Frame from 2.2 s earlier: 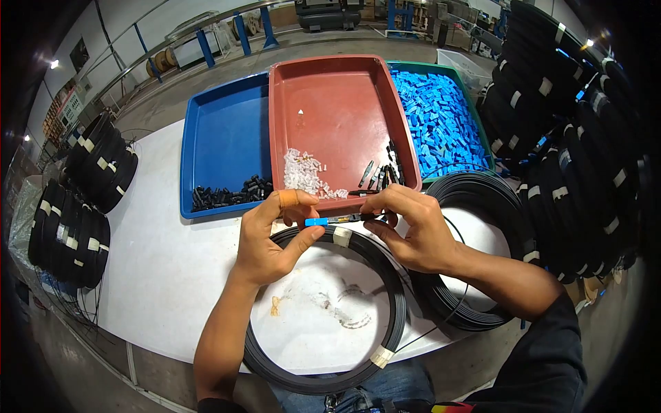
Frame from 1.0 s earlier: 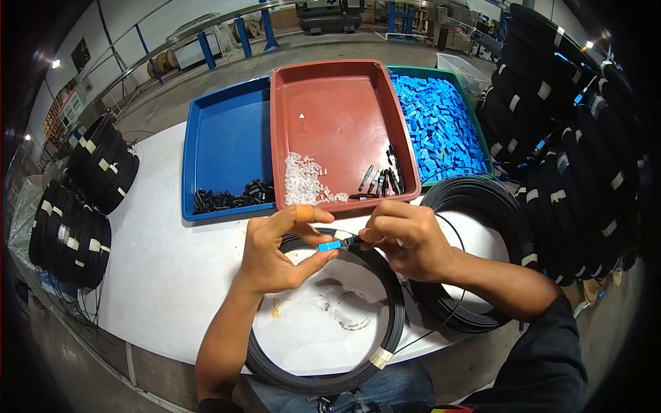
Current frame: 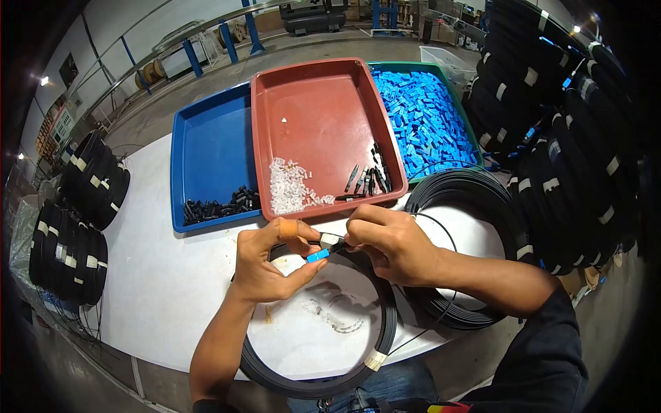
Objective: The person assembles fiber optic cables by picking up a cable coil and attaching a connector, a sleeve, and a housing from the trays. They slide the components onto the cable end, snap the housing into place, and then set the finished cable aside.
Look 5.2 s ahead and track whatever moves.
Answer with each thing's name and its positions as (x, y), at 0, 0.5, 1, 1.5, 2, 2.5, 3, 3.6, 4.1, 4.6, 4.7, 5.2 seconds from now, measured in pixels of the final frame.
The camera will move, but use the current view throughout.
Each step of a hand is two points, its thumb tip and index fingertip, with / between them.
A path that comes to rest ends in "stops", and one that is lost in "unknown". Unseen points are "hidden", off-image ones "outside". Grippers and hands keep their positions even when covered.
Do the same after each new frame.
left hand: (320, 261)/(313, 237) (320, 258)/(309, 232) (325, 265)/(327, 235) (323, 258)/(314, 223) (321, 255)/(308, 224) (326, 252)/(328, 238) (329, 253)/(325, 242) (328, 258)/(322, 249) (329, 257)/(324, 251) (329, 259)/(329, 252) (328, 258)/(327, 252) (326, 256)/(323, 249)
right hand: (361, 255)/(352, 241) (364, 250)/(357, 242) (356, 249)/(351, 250) (358, 246)/(352, 244) (357, 242)/(357, 236) (350, 246)/(349, 236) (353, 246)/(348, 241) (350, 246)/(347, 243) (355, 251)/(347, 242) (358, 254)/(347, 246) (358, 257)/(343, 246) (347, 253)/(340, 240)

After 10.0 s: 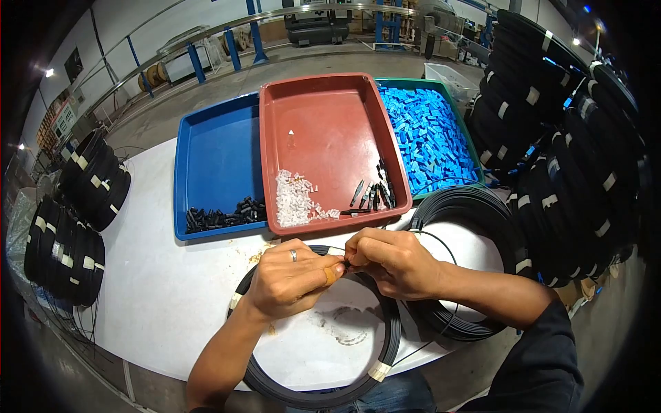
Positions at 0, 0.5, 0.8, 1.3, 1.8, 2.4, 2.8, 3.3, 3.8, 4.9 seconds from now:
left hand: (340, 274)/(333, 277) (339, 273)/(336, 273) (337, 273)/(333, 269) (338, 275)/(340, 275) (336, 272)/(336, 268) (339, 269)/(333, 266) (337, 274)/(339, 265) (333, 271)/(333, 263) (332, 270)/(330, 265) (338, 274)/(342, 270)

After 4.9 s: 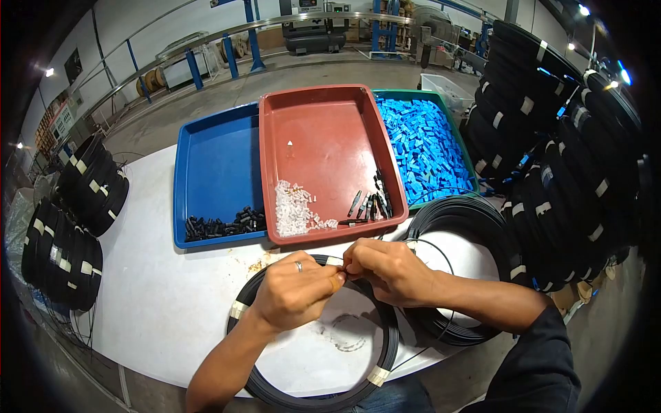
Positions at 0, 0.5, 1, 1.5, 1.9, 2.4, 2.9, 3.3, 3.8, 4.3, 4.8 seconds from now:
left hand: (338, 282)/(341, 278) (339, 282)/(337, 282) (338, 281)/(342, 275) (340, 275)/(335, 279) (335, 279)/(338, 279) (333, 279)/(333, 280) (336, 277)/(330, 275) (339, 279)/(336, 277) (334, 273)/(333, 267) stops

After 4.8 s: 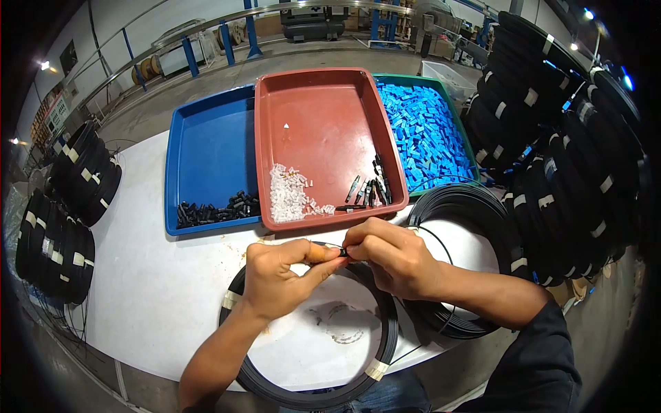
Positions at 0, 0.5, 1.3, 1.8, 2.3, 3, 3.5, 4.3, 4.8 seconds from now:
blue and black fiber connector: (337, 254) (339, 254) hidden hidden (333, 252) (328, 254) (324, 256) (323, 252) (322, 248)
left hand: (331, 264)/(329, 255) (336, 263)/(329, 256) (336, 266)/(334, 263) (336, 269)/(328, 272) (335, 262)/(325, 254) (331, 266)/(320, 274) (337, 260)/(314, 205) (336, 263)/(311, 207) (327, 254)/(304, 208)
right hand: (362, 254)/(360, 252) (359, 253)/(358, 249) (364, 255)/(356, 254) (351, 260)/(355, 253) (358, 251)/(350, 244) (356, 256)/(355, 251) (353, 246)/(351, 217) (349, 248)/(350, 236) (348, 249)/(350, 232)

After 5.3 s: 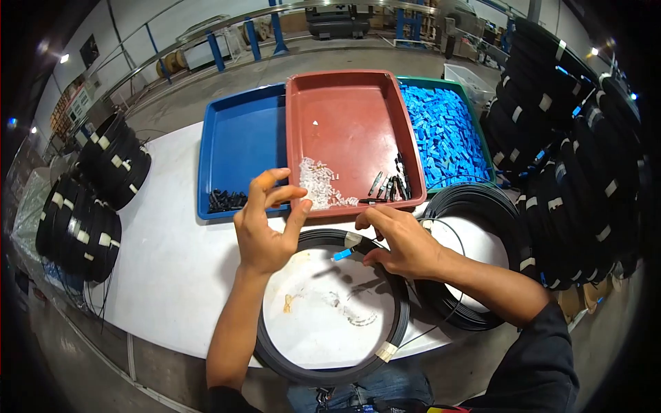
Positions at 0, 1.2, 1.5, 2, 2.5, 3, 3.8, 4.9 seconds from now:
black fiber optic cable coil with tape bands: (330, 308) (198, 352) (272, 363) (303, 349) (313, 340) (317, 343) (301, 317) (296, 299)
blue and black fiber connector: (347, 252) (339, 325) (336, 347) (413, 392) (406, 383) (404, 383) (404, 383) hidden
left hand: (305, 202)/(283, 169) (197, 373)/(115, 339) (269, 401)/outside (294, 393)/(323, 409) (337, 392)/(353, 391) (357, 397)/(372, 392) (299, 397)/(314, 394) (214, 189)/(220, 181)
right hand: (366, 261)/(362, 228) (263, 264)/(217, 215) (330, 307)/(318, 283) (433, 397)/(393, 309) (396, 248)/(407, 223) (319, 198)/(323, 201) (312, 213)/(318, 213) (306, 246)/(308, 239)

